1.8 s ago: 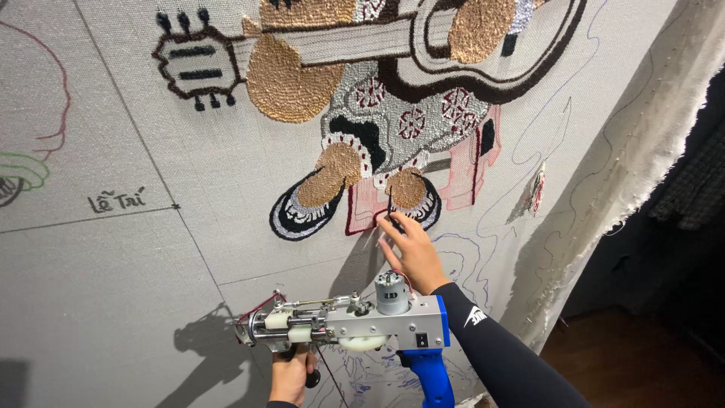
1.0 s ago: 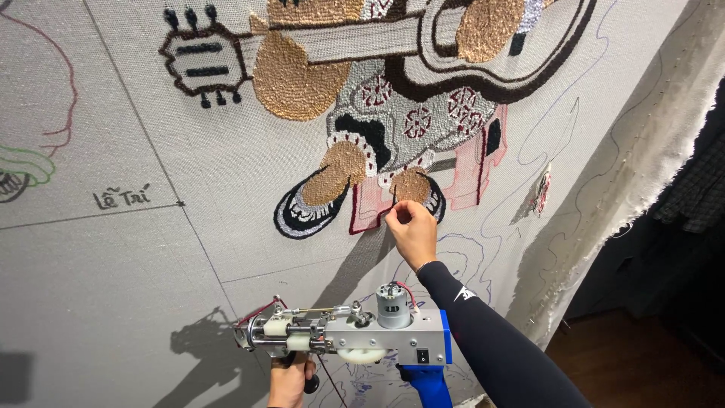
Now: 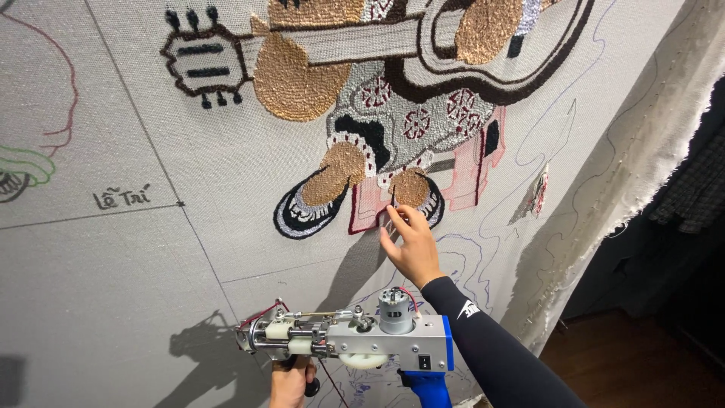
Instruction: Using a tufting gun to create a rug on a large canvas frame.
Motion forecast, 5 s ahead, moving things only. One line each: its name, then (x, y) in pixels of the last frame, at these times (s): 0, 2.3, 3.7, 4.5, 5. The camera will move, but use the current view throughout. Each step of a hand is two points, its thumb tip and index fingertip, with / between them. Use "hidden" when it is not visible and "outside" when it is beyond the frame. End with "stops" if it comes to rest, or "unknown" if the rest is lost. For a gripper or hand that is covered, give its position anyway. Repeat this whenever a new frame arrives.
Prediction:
silver and blue tufting gun: (361, 340) (107, 309) outside (271, 331) (405, 292)
dark red yarn strand: (335, 385) outside outside (553, 364) outside
left hand: (308, 346)/(310, 352) (48, 406)/(72, 391) outside (188, 404)/(191, 400) (326, 328)/(335, 326)
right hand: (385, 230)/(390, 209) (622, 388)/(608, 380) unknown

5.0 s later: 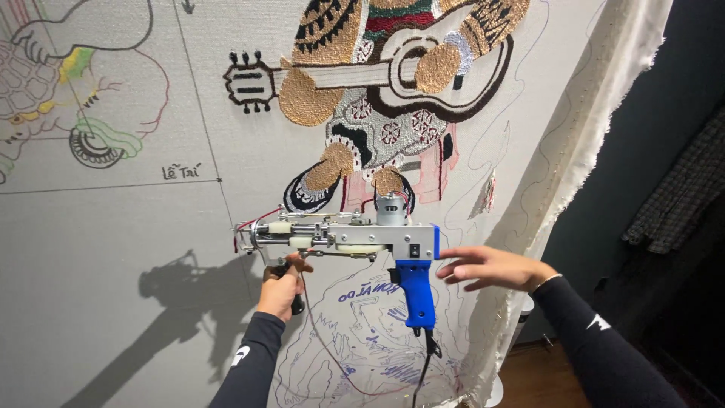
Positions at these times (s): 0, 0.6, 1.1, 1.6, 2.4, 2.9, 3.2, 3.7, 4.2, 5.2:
silver and blue tufting gun: (357, 237) (418, 255) (434, 260) (442, 262) (440, 253) (449, 256) (449, 255) (449, 251) (448, 249) (438, 241)
dark red yarn strand: (331, 356) (358, 328) (375, 318) (389, 303) (383, 293) (390, 292) (391, 293) (404, 291) (385, 288) (383, 285)
left hand: (298, 256)/(305, 257) (359, 260)/(365, 264) (383, 254)/(385, 257) (394, 251)/(389, 253) (392, 243)/(385, 247) (396, 240)/(386, 253) (396, 237)/(389, 250) (402, 238)/(394, 251) (402, 237)/(395, 249) (396, 231)/(387, 241)
right hand: (456, 271)/(440, 255) (445, 286)/(437, 297) (455, 291)/(451, 299) (447, 289)/(450, 293) (444, 281)/(447, 285) (455, 290)/(461, 289) (478, 297)/(481, 273) (482, 278)/(483, 251) (482, 272)/(479, 247) (472, 254)/(465, 228)

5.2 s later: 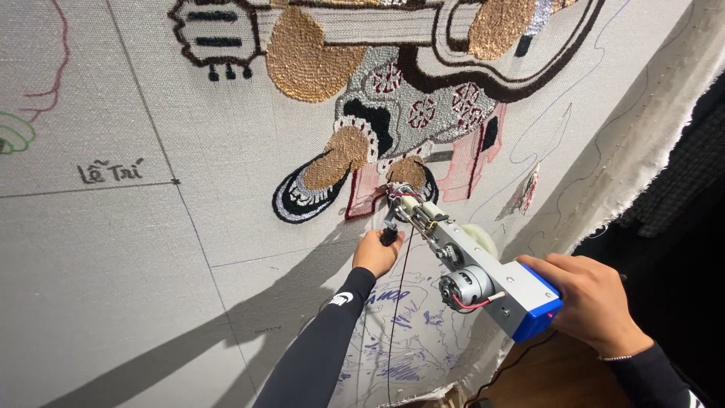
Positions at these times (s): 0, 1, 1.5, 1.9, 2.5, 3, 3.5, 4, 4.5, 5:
silver and blue tufting gun: (467, 258) (467, 252) (460, 252) (459, 251) (458, 251) (456, 252) stops
dark red yarn strand: (394, 315) (409, 308) (411, 310) (399, 309) (398, 309) (390, 310) (391, 311) (383, 307) stops
left hand: (404, 234)/(391, 243) (395, 228)/(384, 229) (386, 233)/(381, 227) (385, 232)/(380, 228) (384, 232)/(379, 226) (381, 233)/(376, 227) (377, 233)/(371, 227) (372, 231)/(365, 224) (370, 234)/(363, 225) (365, 228)/(359, 222)
right hand: (526, 293)/(519, 258) (522, 293)/(518, 255) (512, 302)/(510, 259) (513, 299)/(509, 257) (512, 296)/(509, 258) (510, 298)/(506, 262) (503, 298)/(501, 267) (490, 316)/(492, 274) (487, 321)/(490, 292) (463, 308)/(471, 289)

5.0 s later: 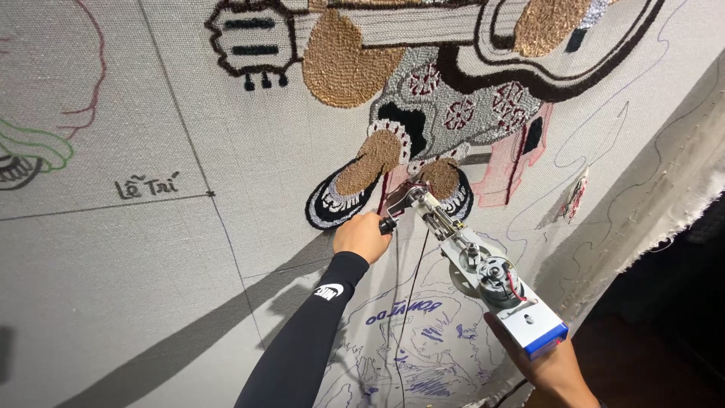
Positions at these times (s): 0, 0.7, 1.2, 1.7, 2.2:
dark red yarn strand: (404, 317) (415, 316) (429, 318) (402, 314) (413, 308)
right hand: (491, 323)/(499, 303) (484, 329)/(489, 313) (475, 322)/(481, 331) stops

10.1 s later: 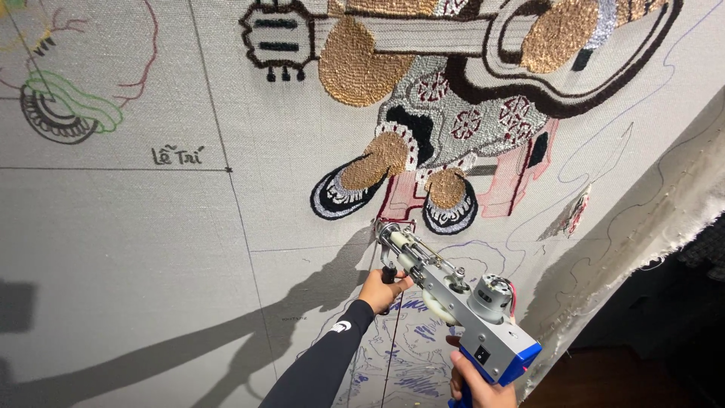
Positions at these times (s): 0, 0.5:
silver and blue tufting gun: (453, 304) (435, 305)
left hand: (411, 281)/(405, 282) (400, 273)/(394, 272)
right hand: (452, 356)/(452, 340) (428, 354)/(448, 334)

